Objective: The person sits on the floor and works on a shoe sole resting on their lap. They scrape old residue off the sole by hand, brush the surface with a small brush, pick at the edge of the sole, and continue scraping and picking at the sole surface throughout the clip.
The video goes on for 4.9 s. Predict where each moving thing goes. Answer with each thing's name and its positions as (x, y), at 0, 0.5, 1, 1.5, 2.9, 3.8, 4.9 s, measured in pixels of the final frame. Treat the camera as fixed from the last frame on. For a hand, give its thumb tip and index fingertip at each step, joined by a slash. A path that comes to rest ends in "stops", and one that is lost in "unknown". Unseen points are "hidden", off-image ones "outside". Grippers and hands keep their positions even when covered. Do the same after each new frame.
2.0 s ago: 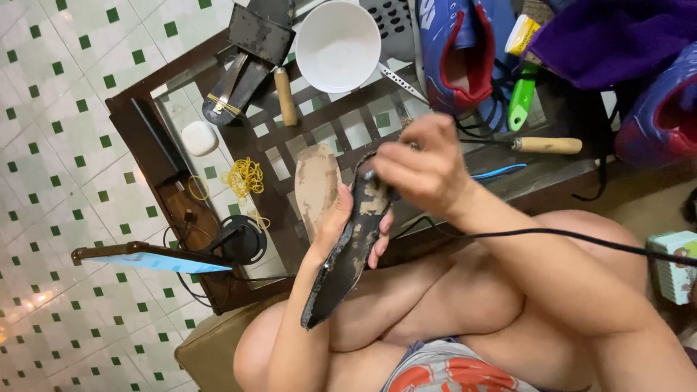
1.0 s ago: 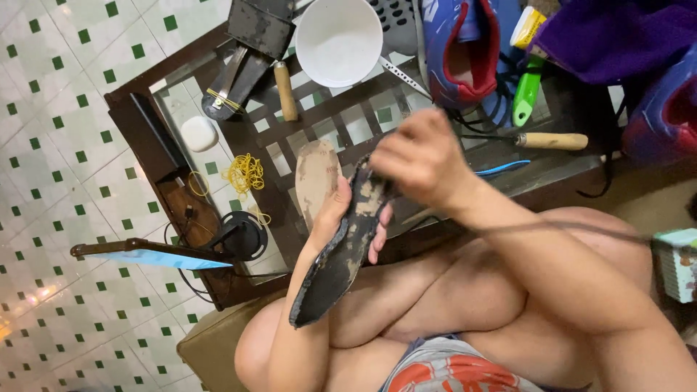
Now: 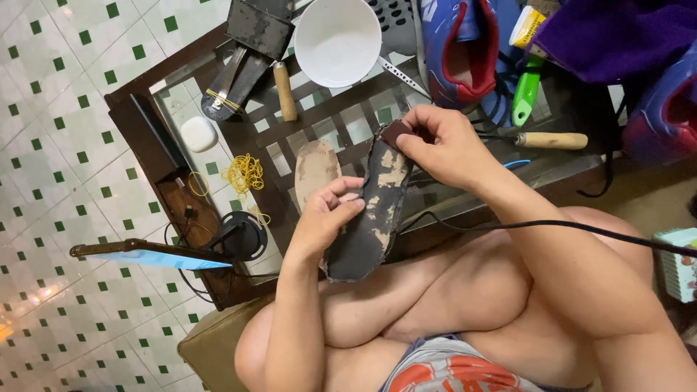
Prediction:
black worn shoe sole: (374, 205) (378, 191) (377, 184) (374, 185) (362, 194) (346, 188) (351, 177)
small dark brown sandpaper piece: (396, 134) (408, 115) (413, 107) (415, 104) (428, 123) hidden (408, 157)
left hand: (359, 203)/(364, 185) (360, 209)/(360, 186) (335, 193)/(339, 197) (324, 195)/(334, 188) (310, 195)/(363, 168) (304, 200)/(353, 194) (320, 193)/(367, 181)
right hand: (403, 144)/(401, 145) (413, 124)/(411, 126) (420, 116)/(417, 116) (424, 113)/(419, 113) (410, 112)/(404, 118) (363, 236)/(356, 220) (388, 158)/(383, 161)

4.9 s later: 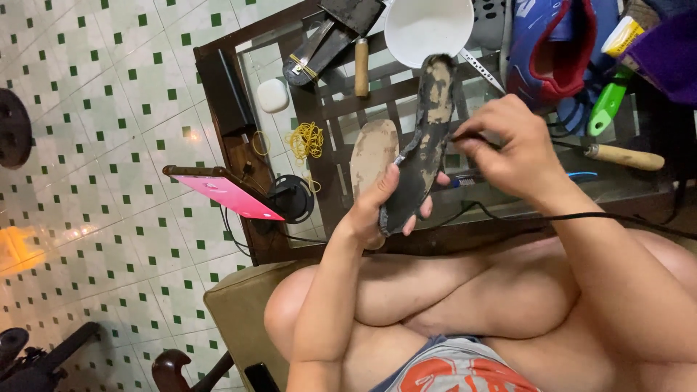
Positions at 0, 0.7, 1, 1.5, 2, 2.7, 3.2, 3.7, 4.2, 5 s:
black worn shoe sole: (423, 149) (486, 129) (497, 116) stops
small dark brown sandpaper piece: (486, 138) (502, 142) (519, 127) stops
left hand: (390, 158)/(435, 158) (200, 257)/(189, 255) (258, 230)/(227, 190) (264, 219)/(245, 192) (255, 220)/(239, 193) (261, 202)/(184, 169) (231, 211)/(186, 175) (202, 210)/(188, 175) (227, 215)/(198, 178) (263, 221)/(244, 189)
right hand: (462, 138)/(459, 138) (506, 124)/(500, 118) (524, 109)/(521, 103) (525, 109)/(519, 105) (526, 108)/(523, 102) (522, 110)/(519, 98) stops

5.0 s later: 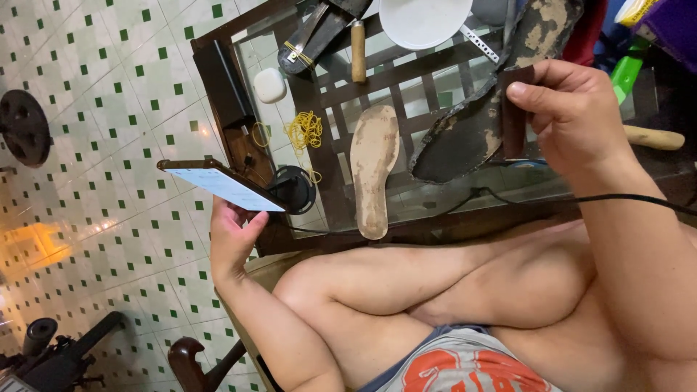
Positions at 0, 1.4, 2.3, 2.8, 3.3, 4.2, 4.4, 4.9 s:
black worn shoe sole: (494, 100) (495, 100) (507, 95) (486, 100) (472, 102) (404, 185) (401, 178) (403, 162)
small dark brown sandpaper piece: (514, 112) (513, 112) (524, 111) (505, 117) (490, 115) (418, 196) (412, 188) (423, 162)
left hand: (262, 217)/(242, 185) (225, 203)/(183, 172) (219, 271)/(159, 252) unknown
right hand: (520, 92)/(518, 83) (520, 92)/(516, 81) (526, 89)/(524, 83) (501, 96)/(502, 95) (483, 96)/(484, 94) (411, 178)/(410, 178) (404, 170)/(405, 169) (415, 138)/(418, 139)

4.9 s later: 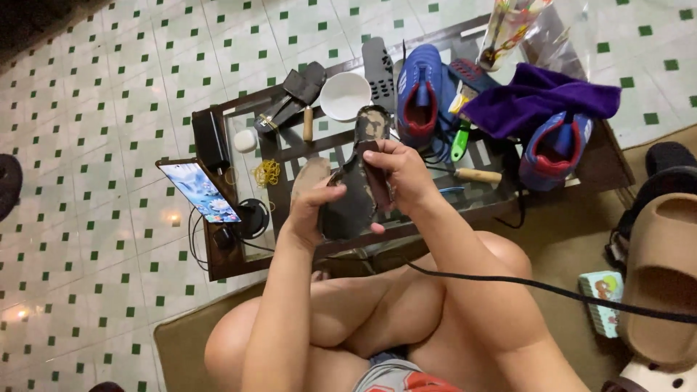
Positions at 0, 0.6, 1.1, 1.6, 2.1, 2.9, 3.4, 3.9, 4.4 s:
black worn shoe sole: (357, 180) (358, 194) (368, 188) (379, 183) (376, 180) (374, 176) stops
small dark brown sandpaper piece: (376, 177) (388, 176) (384, 199) hidden hidden hidden hidden hidden hidden
left hand: (344, 183)/(347, 172) (312, 176)/(372, 182) (326, 179)/(383, 182) (333, 176)/(395, 182) (333, 183)/(394, 188) (330, 181)/(393, 185) (328, 184)/(391, 188) (334, 188)/(388, 186) (329, 186)/(380, 183)
right hand: (366, 156)/(368, 157) (382, 160)/(379, 166) (365, 185)/(377, 184) (385, 169)/(394, 164) (372, 236)/(378, 195) (371, 237)/(371, 200) (379, 216)/(383, 181) (380, 187)/(398, 177) (372, 222)/(386, 210)

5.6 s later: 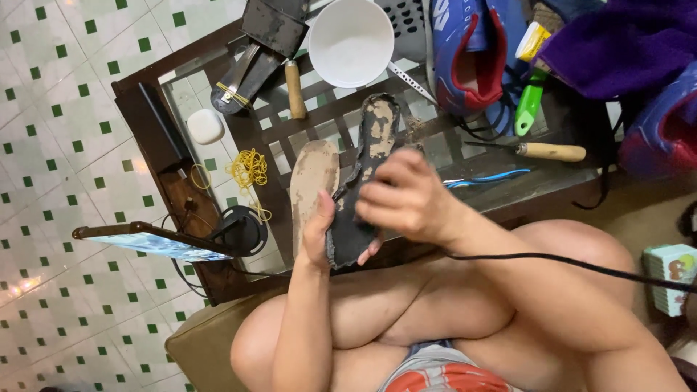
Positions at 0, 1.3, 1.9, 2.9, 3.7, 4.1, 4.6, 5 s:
black worn shoe sole: (363, 179) (363, 179) (364, 179) (361, 182) (374, 190) stops
left hand: (311, 190)/(377, 186) (321, 186)/(369, 206) (328, 204)/(355, 182) (319, 186)/(353, 179) (338, 198)/(377, 195) (331, 198)/(378, 205) (326, 196)/(365, 203) (326, 195)/(366, 195)
right hand: (358, 238)/(361, 199) (351, 263)/(353, 218) (363, 231)/(354, 220) (369, 224)/(363, 219) (363, 190)/(364, 190) (361, 206)/(361, 194) (358, 232)/(353, 219) (352, 230)/(352, 223)

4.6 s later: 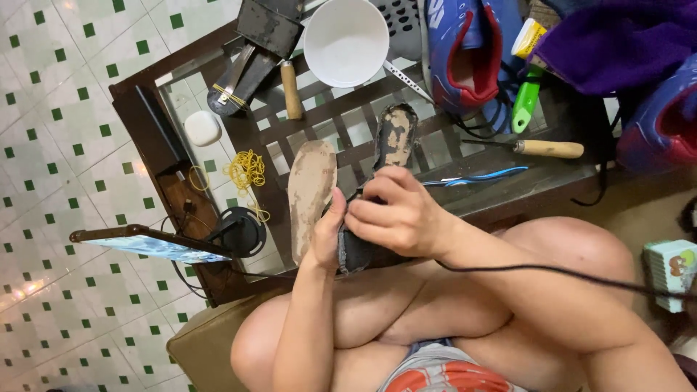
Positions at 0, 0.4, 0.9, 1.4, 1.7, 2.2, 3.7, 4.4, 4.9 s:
left hand: (324, 194)/(364, 201) (324, 193)/(365, 193) (322, 193)/(375, 195) (314, 190)/(372, 193) (311, 193)/(365, 192) (313, 192)/(371, 189) (320, 192)/(371, 201) (323, 192)/(380, 204) (310, 193)/(372, 197)
right hand: (355, 231)/(351, 217) (349, 229)/(350, 222) (355, 217)/(355, 212) (361, 198)/(364, 200) (362, 243)/(355, 214) (362, 199)/(366, 191) (351, 231)/(354, 207) (357, 227)/(353, 210) (365, 236)/(362, 210)

